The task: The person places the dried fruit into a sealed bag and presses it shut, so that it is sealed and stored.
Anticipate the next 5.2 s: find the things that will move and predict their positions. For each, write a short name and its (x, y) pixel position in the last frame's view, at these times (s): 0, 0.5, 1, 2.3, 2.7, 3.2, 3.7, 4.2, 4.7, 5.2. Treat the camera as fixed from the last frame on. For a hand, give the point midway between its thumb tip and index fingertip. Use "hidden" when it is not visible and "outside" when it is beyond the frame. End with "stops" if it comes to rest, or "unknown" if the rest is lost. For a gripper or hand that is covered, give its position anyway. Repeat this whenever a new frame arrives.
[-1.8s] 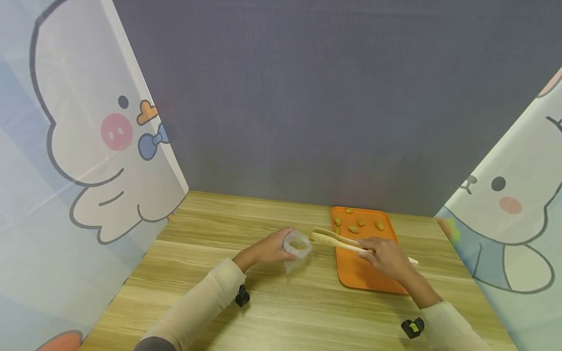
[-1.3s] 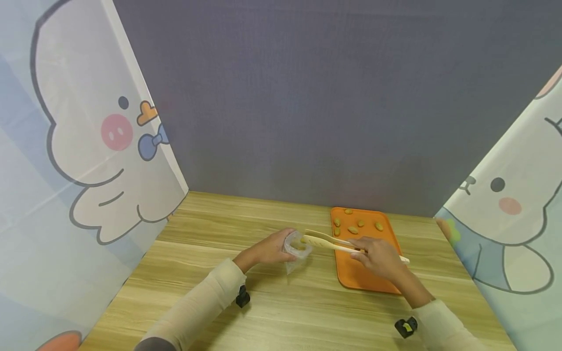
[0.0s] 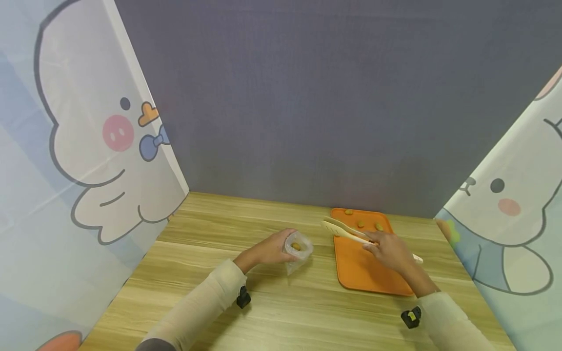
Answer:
cream plastic tongs: (361, 238) (366, 241) (370, 245) (370, 245) (370, 245) (366, 245) (356, 246) (353, 246) (347, 247) (340, 247)
yellow-green dried fruit piece: hidden hidden hidden (339, 232) (337, 231) (332, 231) (320, 234) (315, 235) (307, 237) (299, 241)
right hand: (366, 244) (371, 247) (376, 250) (377, 251) (377, 251) (372, 251) (364, 253) (361, 253) (354, 255) (347, 254)

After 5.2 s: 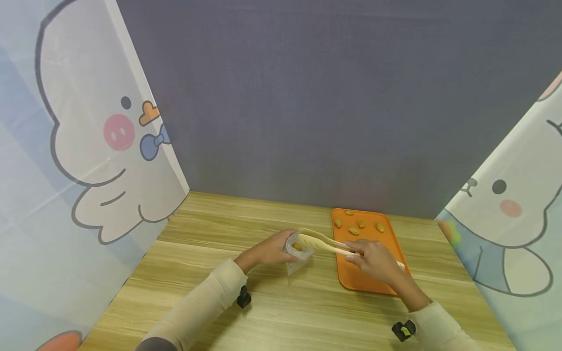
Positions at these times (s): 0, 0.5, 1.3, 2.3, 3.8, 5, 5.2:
cream plastic tongs: (341, 248) (349, 242) (371, 237) (387, 245) (384, 246) (376, 248) (374, 250)
yellow-green dried fruit piece: (354, 231) (354, 231) (354, 231) (354, 231) (352, 231) (344, 232) (340, 233)
right hand: (348, 255) (356, 248) (378, 242) (395, 251) (392, 253) (385, 256) (383, 256)

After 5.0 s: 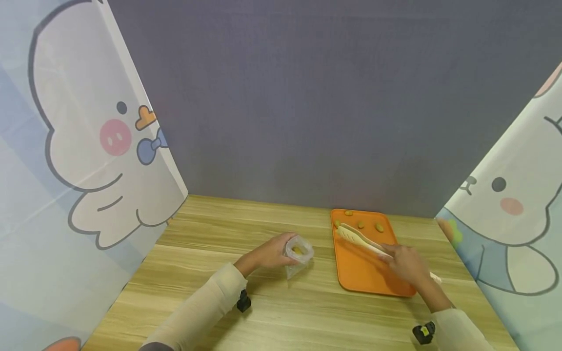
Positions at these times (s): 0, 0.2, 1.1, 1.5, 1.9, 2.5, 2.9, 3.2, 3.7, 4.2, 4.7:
cream plastic tongs: (375, 249) (373, 250) (363, 250) (356, 251) (353, 252) (346, 254) (343, 254) (343, 253) (351, 249) (358, 243) (365, 240)
yellow-green dried fruit piece: (342, 233) (338, 234) (326, 235) (317, 240) (314, 241) (306, 243) (301, 247) stops
right hand: (384, 256) (382, 256) (372, 258) (366, 260) (361, 260) (354, 262) (350, 262) (351, 261) (357, 256) (365, 249) (370, 246)

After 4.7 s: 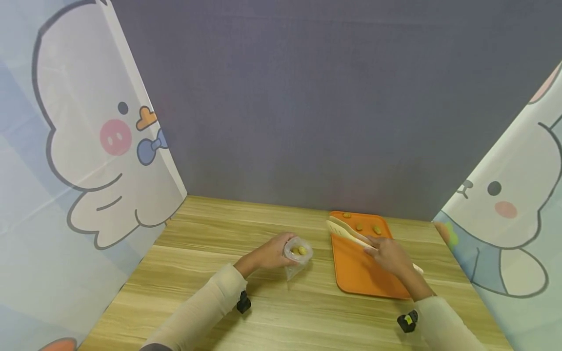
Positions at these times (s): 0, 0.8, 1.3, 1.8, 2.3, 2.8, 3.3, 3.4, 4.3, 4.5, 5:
cream plastic tongs: (364, 242) (368, 241) (367, 240) (365, 240) (363, 241) (365, 241) (363, 242) (362, 243) (349, 251) (345, 253) (341, 253)
yellow-green dried fruit piece: (336, 227) (336, 227) (336, 227) (336, 227) (335, 226) (334, 227) (330, 227) (328, 227) (309, 239) (306, 241) (300, 243)
right hand: (369, 248) (375, 247) (373, 247) (370, 246) (368, 246) (370, 246) (368, 249) (368, 249) (356, 258) (352, 260) (348, 261)

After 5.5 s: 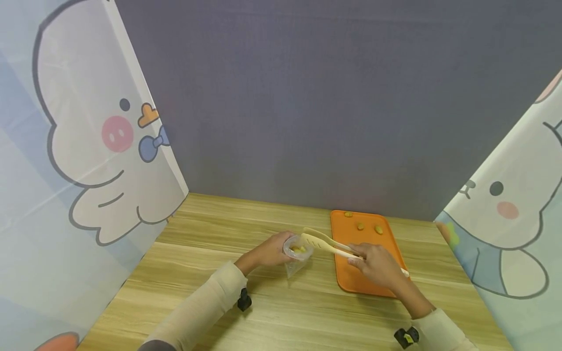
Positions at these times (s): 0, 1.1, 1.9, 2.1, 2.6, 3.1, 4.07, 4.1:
cream plastic tongs: (344, 250) (370, 242) (386, 244) (386, 244) (385, 245) (386, 245) (384, 243) (382, 243)
right hand: (350, 257) (376, 249) (394, 249) (395, 249) (395, 250) (395, 251) (391, 250) (390, 250)

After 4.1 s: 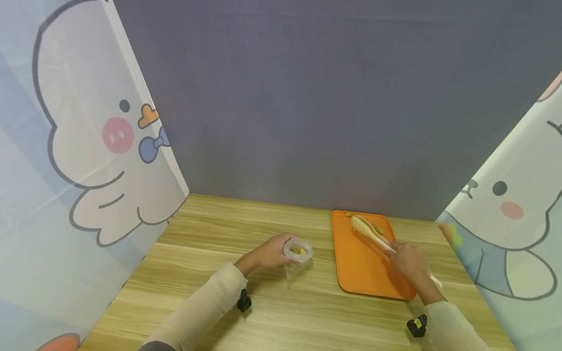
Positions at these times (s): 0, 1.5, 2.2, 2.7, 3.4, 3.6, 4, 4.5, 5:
cream plastic tongs: (384, 244) (352, 249) (340, 252) (337, 252) (356, 234) (362, 233) (373, 230) stops
yellow-green dried fruit piece: (354, 223) (314, 233) (300, 238) hidden hidden hidden hidden hidden hidden
right hand: (392, 251) (358, 256) (346, 260) (344, 259) (363, 242) (369, 240) (379, 235) (381, 237) (379, 240)

